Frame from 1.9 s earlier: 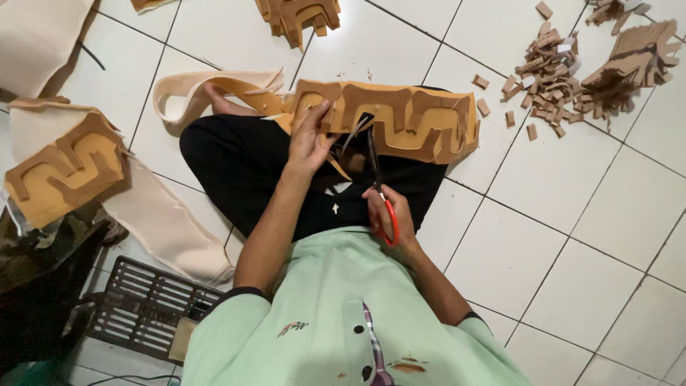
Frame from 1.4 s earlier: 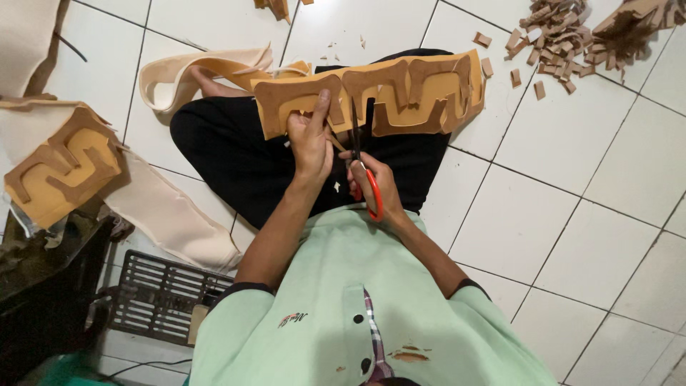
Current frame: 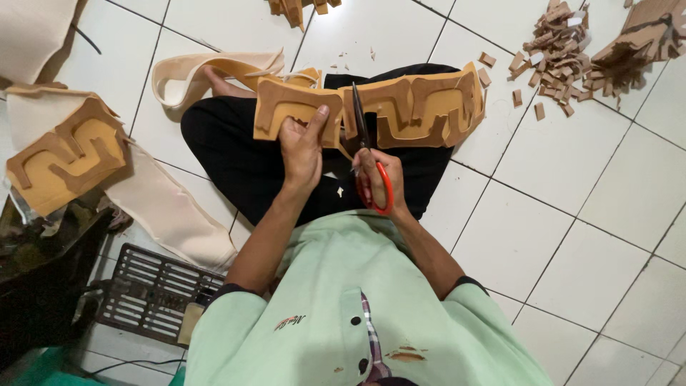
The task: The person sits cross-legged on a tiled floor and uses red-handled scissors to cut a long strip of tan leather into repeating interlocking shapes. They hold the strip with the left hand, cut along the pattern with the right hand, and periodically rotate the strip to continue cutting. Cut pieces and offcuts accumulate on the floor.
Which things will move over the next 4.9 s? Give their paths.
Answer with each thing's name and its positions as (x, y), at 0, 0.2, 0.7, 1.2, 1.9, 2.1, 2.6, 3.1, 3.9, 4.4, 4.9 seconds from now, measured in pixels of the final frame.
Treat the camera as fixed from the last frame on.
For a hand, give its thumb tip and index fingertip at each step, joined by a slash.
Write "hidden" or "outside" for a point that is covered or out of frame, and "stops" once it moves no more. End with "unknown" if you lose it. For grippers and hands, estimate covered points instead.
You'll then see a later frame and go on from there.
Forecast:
red-handled scissors: (368, 153) (369, 152) (358, 154) (366, 160) (373, 162) (368, 159) (368, 150) (383, 146) (426, 162) (432, 138) (388, 172)
long patterned tan leather strip: (402, 107) (419, 109) (419, 109) (419, 109) (419, 109) (419, 109) (419, 109) (419, 109) (422, 91) (413, 94) (407, 94)
U-shaped tan leather piece: (300, 110) (271, 98) (283, 102) (290, 94) (319, 117) (321, 120) (328, 136) (316, 98) outside stops
left hand: (320, 108)/(315, 104) (299, 95)/(296, 92) (309, 102)/(307, 92) (318, 118)/(311, 99) (333, 123)/(335, 111) (317, 112)/(314, 84) (328, 114)/(329, 96) (310, 81)/(306, 57) (394, 97)/(393, 94) (376, 96)/(376, 86) (367, 113)/(362, 99)
right hand: (364, 151)/(354, 169) (364, 151)/(353, 158) (351, 156)/(342, 160) (363, 162)/(350, 165) (362, 157)/(358, 171) (359, 160)/(362, 177) (366, 152)/(355, 164) (379, 146)/(370, 160) (412, 158)/(423, 142) (413, 138)/(451, 117) (383, 167)/(373, 169)

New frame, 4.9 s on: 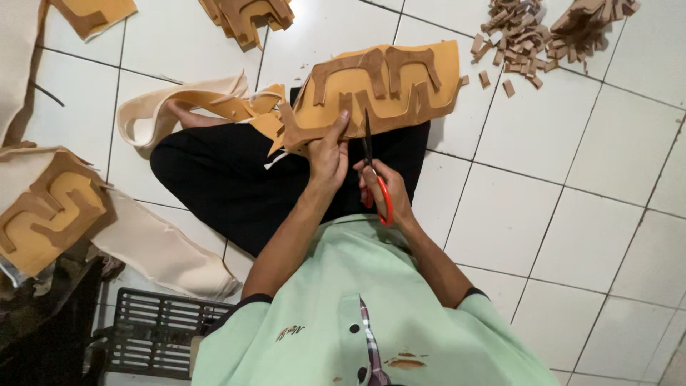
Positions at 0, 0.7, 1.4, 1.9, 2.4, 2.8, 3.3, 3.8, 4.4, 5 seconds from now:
red-handled scissors: (372, 172) (369, 167) (389, 151) (411, 133) (407, 120) (388, 144) (372, 146) (363, 159) (342, 172) (327, 179)
long patterned tan leather strip: (373, 94) (369, 103) (366, 100) (366, 87) (357, 91) (354, 92) (352, 109) (353, 113) (322, 116) (316, 127)
left hand: (341, 118)/(335, 104) (346, 127)/(342, 115) (329, 117)/(331, 104) (337, 108)/(332, 85) (339, 119)/(334, 88) (312, 103)/(308, 92) (318, 134)/(316, 109) (284, 105)/(286, 101) (262, 109)/(253, 89) (244, 120)/(236, 100)
right hand: (366, 168)/(357, 171) (363, 163)/(357, 179) (386, 148)/(381, 168) (403, 132)/(399, 148) (396, 129)/(420, 133) (389, 141)/(381, 162) (374, 143)/(360, 160) (347, 155)/(357, 170) (339, 166)/(329, 178) (339, 165)/(316, 190)

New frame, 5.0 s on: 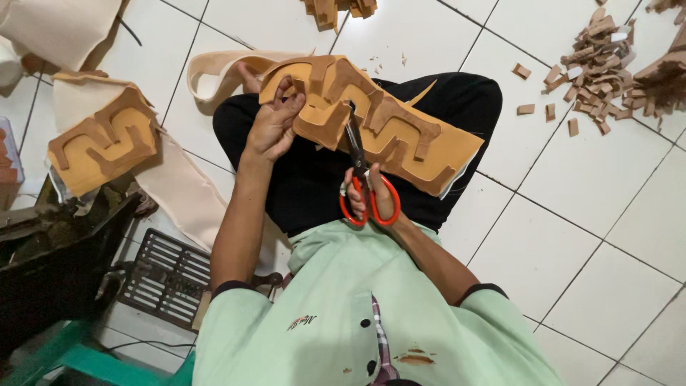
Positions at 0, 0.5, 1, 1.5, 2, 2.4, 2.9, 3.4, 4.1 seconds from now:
red-handled scissors: (362, 174) (378, 168) (365, 189) (450, 157) (493, 198) (420, 205) (422, 205) (454, 186) (477, 182)
long patterned tan leather strip: (370, 120) (371, 127) (353, 133) (363, 111) (448, 101) (446, 109) (434, 112) (422, 107) (417, 110)
left hand: (298, 98)/(295, 77) (290, 106)/(298, 93) (292, 118)/(298, 103) (316, 92)/(321, 66) (388, 121)/(389, 104) (393, 133)/(396, 115) (394, 139)/(397, 117) (381, 120)/(387, 105) (381, 123)/(385, 119)
right hand: (378, 163)/(349, 183) (386, 158)/(364, 176) (365, 170)/(350, 188) (447, 160)/(460, 151) (484, 192)/(477, 194) (404, 183)/(397, 185) (406, 176)/(406, 192) (442, 186)/(439, 196) (471, 189)/(466, 195)

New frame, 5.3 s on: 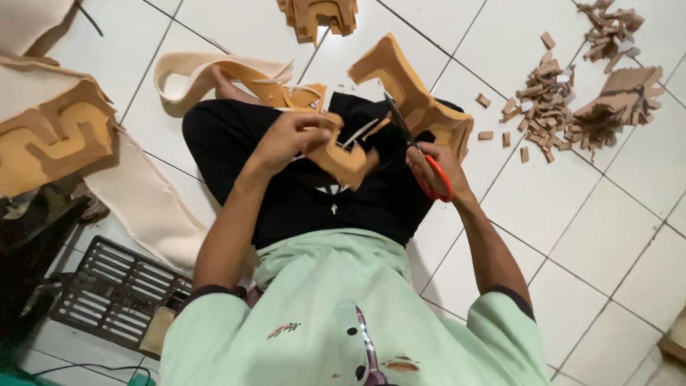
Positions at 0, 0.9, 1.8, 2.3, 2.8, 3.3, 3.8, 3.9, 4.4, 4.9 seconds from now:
red-handled scissors: (417, 150) (354, 167) (364, 176) (368, 178) (367, 170) (382, 169) (445, 182) (435, 173) (429, 173) (381, 209)
long patterned tan leather strip: (420, 105) (420, 105) (420, 105) (420, 105) (420, 105) (420, 105) (420, 105) (464, 128) (444, 112) (434, 120)
U-shaped tan leather piece: (339, 153) (284, 113) (311, 118) (328, 133) (333, 150) (328, 136) (333, 10) stops
left hand: (327, 132)/(333, 116) (306, 116)/(304, 104) (326, 125)/(324, 109) (327, 124)/(330, 109) (334, 130)/(337, 110) (328, 118)/(326, 92) (377, 109)/(367, 113) (388, 89)/(371, 100) (392, 99)/(387, 101) (379, 108)/(377, 116)
right hand: (409, 149)/(410, 166) (346, 165)/(344, 179) (359, 176)/(349, 181) (358, 174)/(349, 183) (363, 170)/(357, 185) (377, 170)/(372, 185) (433, 166)/(467, 152) (420, 166)/(453, 149) (415, 163)/(446, 151) (378, 206)/(367, 211)

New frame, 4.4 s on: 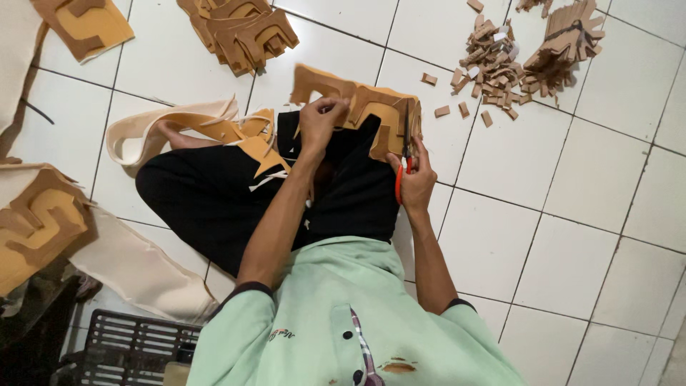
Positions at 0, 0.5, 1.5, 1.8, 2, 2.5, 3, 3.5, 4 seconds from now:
red-handled scissors: (404, 161) (365, 209) (349, 184) (349, 182) (353, 179) (329, 183) (339, 181) (340, 191) (337, 187)
long patterned tan leather strip: (364, 107) (354, 118) (349, 141) (348, 139) (387, 137) stops
U-shaped tan leather piece: hidden hidden hidden hidden (282, 133) (258, 133) (254, 132) (260, 142) (283, 151)
left hand: (347, 101)/(345, 105) (335, 114)/(336, 121) (319, 144)/(323, 145) (312, 148)/(314, 144) (291, 141)/(287, 132) (279, 132)/(269, 124) (280, 146)/(271, 132) (288, 161)/(281, 145) (298, 157)/(297, 148)
right hand: (387, 155)/(415, 135) (361, 208)/(354, 214) (342, 181)/(336, 191) (343, 179)/(343, 199) (348, 177)/(345, 193) (322, 181)/(311, 183) (337, 184)/(324, 188) (331, 195)/(328, 199) (329, 190)/(324, 196)

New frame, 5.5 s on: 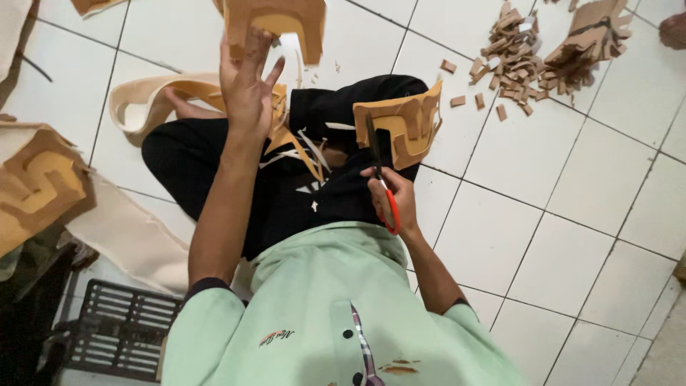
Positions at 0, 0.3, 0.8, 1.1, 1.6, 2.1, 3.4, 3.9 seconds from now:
red-handled scissors: (381, 178) (421, 174) (409, 140) (409, 140) (366, 190) (357, 170) (359, 161) (361, 167)
long patterned tan leather strip: (402, 124) (399, 125) (376, 119) (375, 118) (368, 80) (357, 96) (317, 96) (309, 117)
U-shaped tan leather piece: (277, 24) outside outside hidden hidden hidden hidden hidden
left hand: (263, 45)/(248, 27) (376, 130)/(357, 98) (303, 122)/(314, 118) (377, 157)/(378, 143) (340, 102)/(336, 93) (334, 121)/(328, 109) (295, 114)/(295, 97) (288, 131)/(294, 112)
right hand: (372, 179)/(365, 178) (409, 171)/(409, 166) (391, 136)/(422, 119) (391, 138)/(420, 121) (360, 187)/(353, 195) (353, 164)/(347, 183) (356, 161)/(349, 177) (351, 175)/(363, 180)

